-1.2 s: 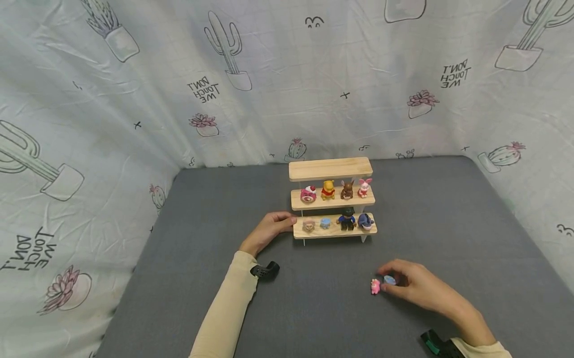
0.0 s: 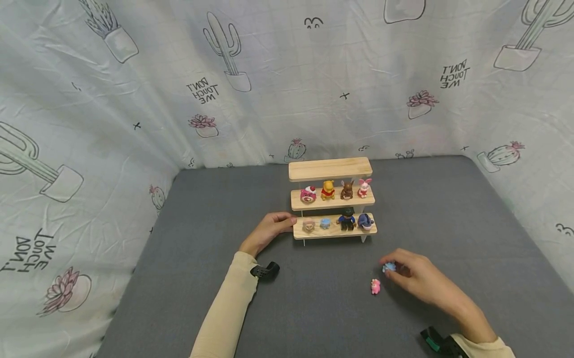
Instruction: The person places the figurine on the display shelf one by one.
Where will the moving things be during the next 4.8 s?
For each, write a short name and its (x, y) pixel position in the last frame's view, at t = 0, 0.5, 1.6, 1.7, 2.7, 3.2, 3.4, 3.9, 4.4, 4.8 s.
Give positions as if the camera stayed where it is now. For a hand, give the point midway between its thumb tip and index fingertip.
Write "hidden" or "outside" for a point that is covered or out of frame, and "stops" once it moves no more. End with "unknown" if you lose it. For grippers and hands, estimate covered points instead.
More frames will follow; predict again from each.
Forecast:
small light blue figurine: (388, 267) (382, 254) (371, 229) (371, 223) (362, 179) (364, 157) (362, 152) (361, 145) (355, 153) (352, 158)
right hand: (381, 271) (377, 257) (366, 231) (365, 226) (360, 180) (360, 158) (359, 152) (357, 146) (352, 154) (349, 159)

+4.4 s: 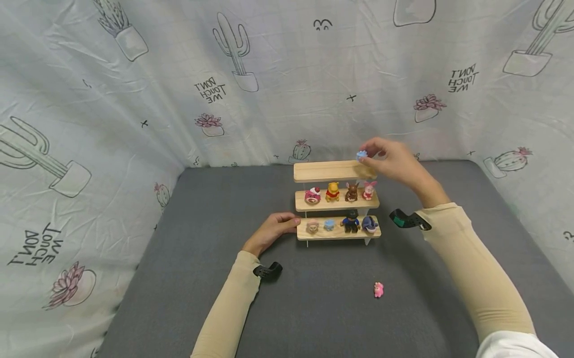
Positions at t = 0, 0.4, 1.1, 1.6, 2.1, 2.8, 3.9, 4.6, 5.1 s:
right hand: (358, 156) (354, 161) (352, 163) (352, 160) (355, 159) (372, 209) (376, 271) (375, 285) (375, 292)

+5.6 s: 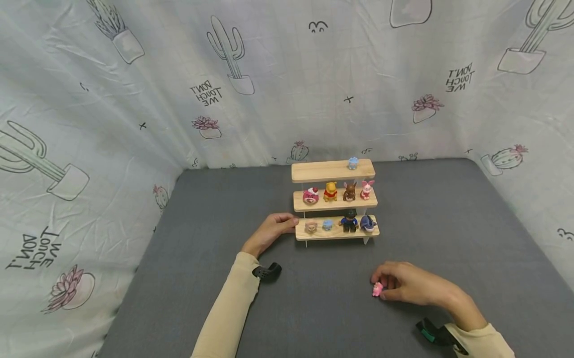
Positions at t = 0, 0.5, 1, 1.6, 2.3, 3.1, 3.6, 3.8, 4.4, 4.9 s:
small pink figurine: (378, 289) (378, 290) (378, 292) (372, 279) (369, 258) (368, 246) (369, 239) (370, 235) (366, 224) (361, 207)
right hand: (374, 294) (374, 295) (374, 299) (368, 284) (366, 261) (364, 250) (365, 244) (365, 240) (362, 227) (356, 211)

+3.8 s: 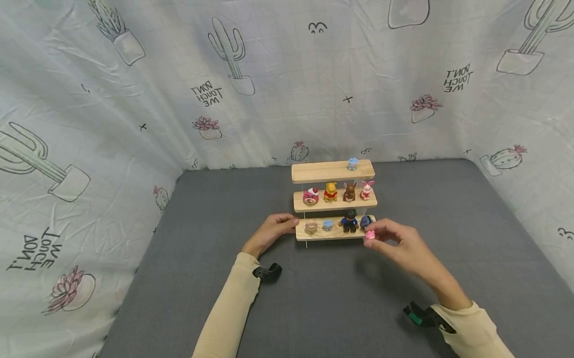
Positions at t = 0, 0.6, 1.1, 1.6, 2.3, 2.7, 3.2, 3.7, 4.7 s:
small pink figurine: (370, 236) (366, 224) (360, 207) (353, 191) (342, 173) (332, 162) (327, 157) (323, 161) (324, 165)
right hand: (365, 240) (362, 227) (356, 212) (348, 195) (335, 175) (326, 164) (322, 160) (319, 164) (319, 166)

